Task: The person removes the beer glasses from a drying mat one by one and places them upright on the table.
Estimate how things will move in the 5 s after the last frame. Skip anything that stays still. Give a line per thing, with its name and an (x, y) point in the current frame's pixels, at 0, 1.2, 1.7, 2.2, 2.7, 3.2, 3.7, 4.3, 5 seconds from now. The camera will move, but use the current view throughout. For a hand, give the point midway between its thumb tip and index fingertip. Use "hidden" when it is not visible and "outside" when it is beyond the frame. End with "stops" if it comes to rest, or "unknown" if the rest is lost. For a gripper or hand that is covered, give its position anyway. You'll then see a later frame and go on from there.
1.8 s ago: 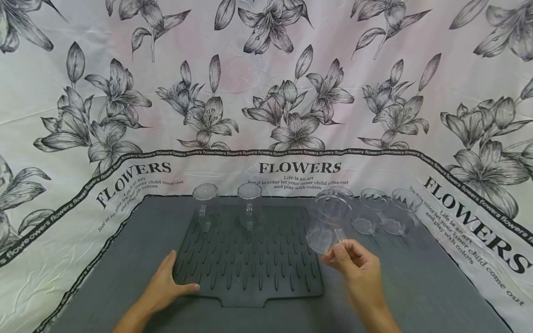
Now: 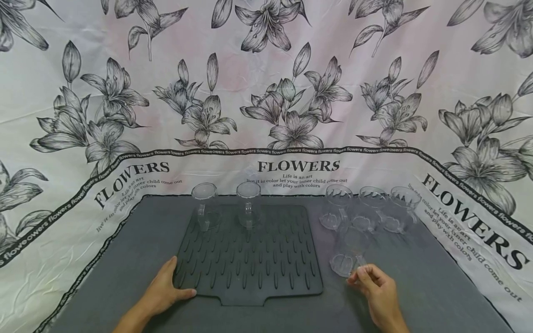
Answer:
right hand: (360, 270) (393, 255) (362, 242) (308, 218) (277, 203) (267, 204) (259, 207) (250, 210) (249, 209)

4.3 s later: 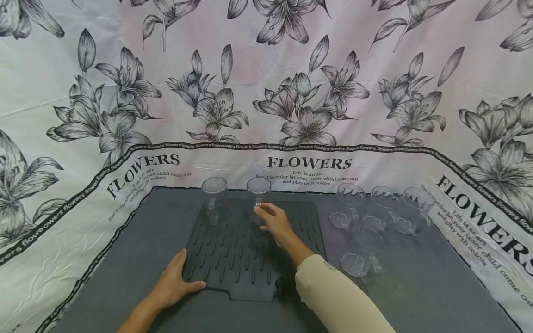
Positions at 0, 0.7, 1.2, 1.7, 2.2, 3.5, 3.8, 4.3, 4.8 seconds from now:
clear beer glass with handle: (258, 201) (259, 201) (264, 203) (272, 207) (283, 217) (307, 222) (309, 224) (308, 227) (302, 230)
right hand: (260, 206) (259, 205) (265, 208) (274, 219) (288, 234) (306, 248) (304, 251) (300, 256) (296, 261)

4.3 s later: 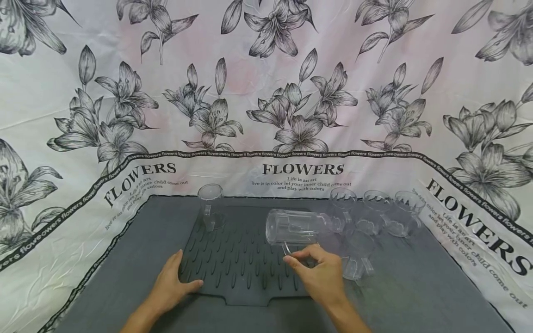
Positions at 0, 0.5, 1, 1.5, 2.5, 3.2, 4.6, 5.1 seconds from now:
clear beer glass with handle: (298, 228) (293, 231) (289, 233) (287, 236) (283, 226) (280, 226) (303, 220) (328, 216)
left hand: (198, 262) (228, 233) (265, 228) (270, 232) (265, 234) (271, 243) (225, 242) (207, 249)
right hand: (292, 257) (289, 263) (285, 266) (284, 268) (307, 243) (293, 237) (310, 242) (336, 242)

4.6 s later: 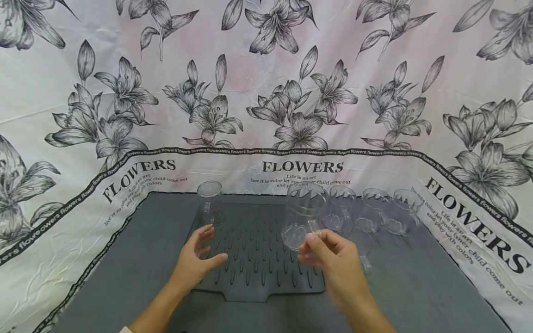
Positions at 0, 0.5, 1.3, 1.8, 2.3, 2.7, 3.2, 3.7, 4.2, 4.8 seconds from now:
clear beer glass with handle: (303, 217) (328, 213) (374, 211) (402, 213) (412, 219) (405, 231) (395, 243) (394, 252) stops
left hand: (224, 239) (206, 246) (192, 267) stops
right hand: (310, 239) (335, 239) (385, 240) (416, 242) (429, 248) (423, 258) (414, 266) (411, 270) (408, 269) (442, 257)

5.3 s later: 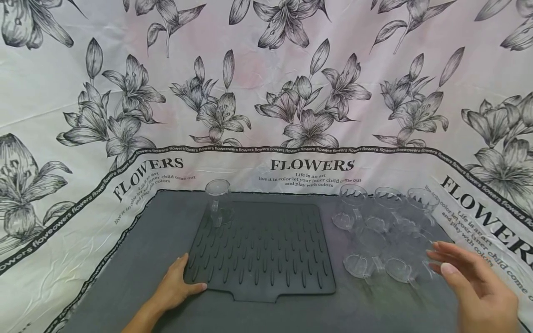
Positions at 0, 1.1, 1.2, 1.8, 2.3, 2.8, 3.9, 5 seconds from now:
right hand: (441, 250) (311, 217) (301, 215) (262, 208) (242, 207) (230, 209) (217, 213) (222, 211)

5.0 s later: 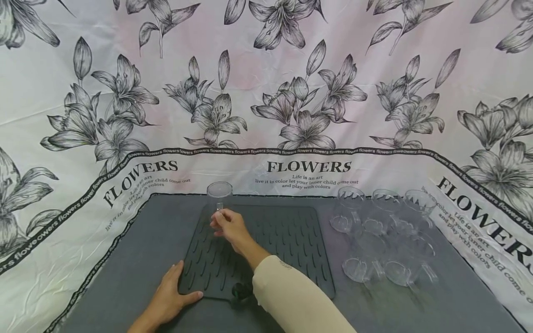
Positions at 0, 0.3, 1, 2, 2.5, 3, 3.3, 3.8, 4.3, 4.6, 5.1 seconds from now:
clear beer glass with handle: (220, 205) (228, 205) (252, 207) (281, 219) (297, 218) (306, 222) (307, 223) (307, 230) (299, 232) (296, 234) (292, 243)
right hand: (218, 215) (227, 216) (251, 220) (279, 238) (294, 238) (297, 244) (297, 244) (295, 252) (288, 258) (287, 263) (286, 269)

